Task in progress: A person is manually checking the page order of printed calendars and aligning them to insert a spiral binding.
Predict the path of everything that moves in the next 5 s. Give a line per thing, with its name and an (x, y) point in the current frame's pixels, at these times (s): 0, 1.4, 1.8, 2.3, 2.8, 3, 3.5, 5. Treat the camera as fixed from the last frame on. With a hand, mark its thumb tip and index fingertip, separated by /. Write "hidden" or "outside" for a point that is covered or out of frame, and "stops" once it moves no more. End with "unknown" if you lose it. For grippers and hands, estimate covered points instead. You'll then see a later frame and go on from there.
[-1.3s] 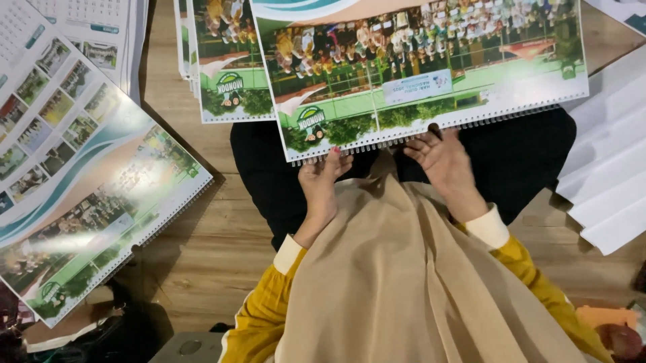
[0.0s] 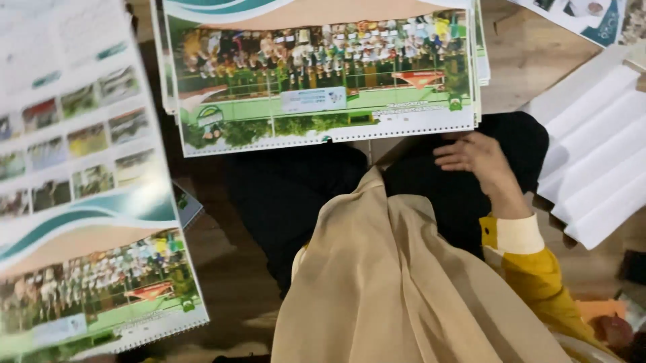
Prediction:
printed wall calendar: (86, 176) (83, 147) stops
printed wall calendar: (323, 55) outside outside outside (337, 22) (339, 34) (339, 36) (343, 37)
left hand: (24, 305)/outside (213, 14)/outside outside outside (214, 29)/(196, 5) (225, 52)/(207, 30) (223, 57)/(188, 36) (403, 144)/(404, 136)
right hand: (458, 140)/(443, 136) outside unknown

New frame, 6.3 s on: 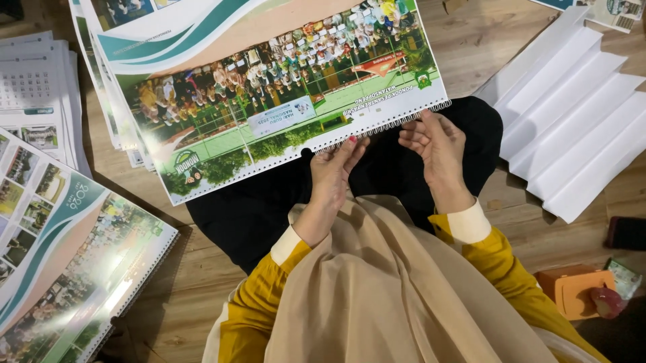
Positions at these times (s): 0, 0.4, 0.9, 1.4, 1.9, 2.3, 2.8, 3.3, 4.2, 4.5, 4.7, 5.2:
printed wall calendar: (262, 66) (264, 63) (263, 64) (264, 63) (265, 62) (263, 62) (262, 63) (274, 45) (243, 27) (248, 26) (249, 25) (239, 24)
white wire spiral binding: (384, 127) (383, 127) (381, 129) (381, 128) (379, 128) (380, 128) (378, 129) (398, 94) (365, 63) (373, 55) (373, 57) (376, 64)
left hand: (352, 139)/(354, 143) (348, 135)/(354, 152) (338, 139)/(332, 152) (337, 140)/(325, 153) (337, 145)/(325, 159) (340, 139)/(329, 161) (329, 139)/(327, 153) (323, 126)/(331, 125) (173, 141)/(165, 132) (238, 141)/(230, 127) (322, 111)/(321, 94) (305, 90)/(334, 56)
right hand: (424, 112)/(419, 119) (418, 109)/(418, 122) (418, 108)/(418, 120) (417, 106)/(421, 118) (410, 114)/(411, 115) (414, 107)/(412, 109) (413, 103)/(415, 111) (437, 62)/(444, 65) (408, 40)/(412, 43) (416, 50)/(420, 40) (422, 57)/(419, 43) (426, 69)/(422, 50)

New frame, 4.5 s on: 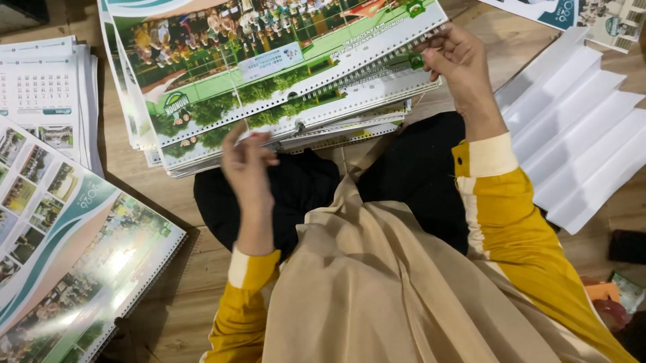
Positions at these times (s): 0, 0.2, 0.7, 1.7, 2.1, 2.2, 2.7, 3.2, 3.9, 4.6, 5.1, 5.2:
printed wall calendar: (268, 35) (269, 33) (260, 33) (270, 36) (275, 46) (267, 41) (272, 30) (271, 39) (290, 53) stops
white wire spiral binding: (382, 61) (381, 61) (384, 68) (388, 71) (392, 89) (386, 86) (405, 93) (383, 107) (390, 92) stops
white wire spiral binding: hidden hidden hidden hidden hidden hidden hidden hidden (325, 147) (280, 163) (271, 160) (267, 156)
left hand: (257, 136)/(250, 124) (334, 107)/(334, 91) (318, 92)/(345, 58) (336, 106)/(355, 74) (354, 122)/(349, 84) (335, 109)/(326, 92) (353, 112)/(350, 109) (307, 159)/(304, 148) (308, 165)/(303, 145) (238, 177)/(233, 167) (229, 176)/(222, 168) (227, 173)/(222, 168)
right hand: (421, 51)/(425, 41) (427, 58)/(424, 45) (431, 69)/(427, 51) (438, 71)/(435, 74) (441, 105)/(446, 89) (477, 93)/(478, 79) (517, 133)/(515, 128) (571, 120)/(597, 99) (324, 134)/(320, 134) (303, 165)/(299, 148) (300, 146)/(293, 150) (292, 139)/(286, 146)

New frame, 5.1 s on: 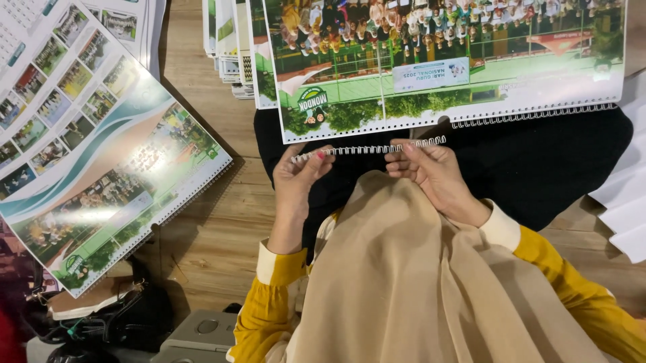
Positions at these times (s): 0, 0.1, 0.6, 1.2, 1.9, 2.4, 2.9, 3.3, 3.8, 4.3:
printed wall calendar: (439, 40) (439, 40) (444, 34) (444, 37) (444, 35) (442, 31) (445, 33) (444, 30) (441, 31) (435, 28)
white wire spiral binding: (535, 116) (535, 116) (535, 116) (535, 116) (535, 116) (535, 116) (535, 116) (535, 116) (535, 116) (517, 148)
white wire spiral binding: (368, 149) (366, 143) (364, 134) (365, 136) (365, 134) (366, 133) (365, 133) (364, 133) (364, 138) (337, 156)
left hand: (321, 155)/(310, 140) (317, 150)/(308, 138) (317, 138)/(313, 137) (318, 135)/(314, 137) (318, 137)/(311, 135) (317, 138)/(311, 132) (317, 136)/(310, 132) (316, 132)/(308, 135) (299, 136)/(306, 140) (364, 144)/(367, 153)
right hand: (408, 145)/(393, 142) (406, 138)/(391, 139) (402, 120)/(401, 139) (402, 121)/(404, 141) (407, 120)/(405, 143) (405, 126)/(401, 140) (402, 122)/(392, 138) (406, 121)/(404, 134) (425, 118)/(431, 136) (558, 159)/(507, 146)

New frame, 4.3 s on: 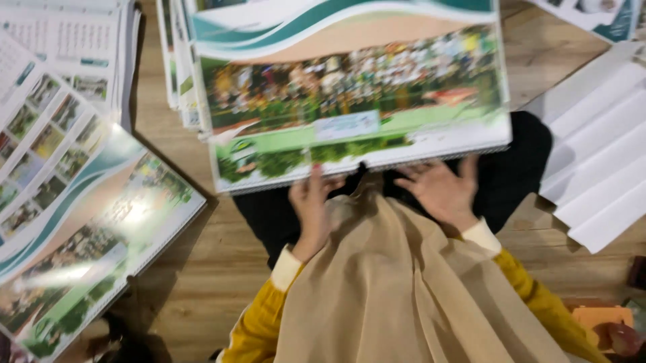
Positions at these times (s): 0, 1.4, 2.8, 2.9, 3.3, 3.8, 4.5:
printed wall calendar: (348, 71) (77, 233) (112, 238) stops
white wire spiral binding: (439, 159) (177, 246) (202, 255) stops
white wire spiral binding: (288, 184) (148, 293) (179, 298) stops
left hand: (314, 170)/(319, 178) (16, 243)/outside (416, 126)/(429, 73) (416, 126)/(429, 73) (451, 115)/(453, 57) (456, 110)/(467, 48) (420, 4)/outside
right hand: (472, 165)/(431, 159) (512, 79)/(511, 75) (487, 97)/(493, 80) (485, 96)/(489, 80) (485, 98)/(495, 82) (488, 93)/(503, 72) (532, 92)/(537, 80)

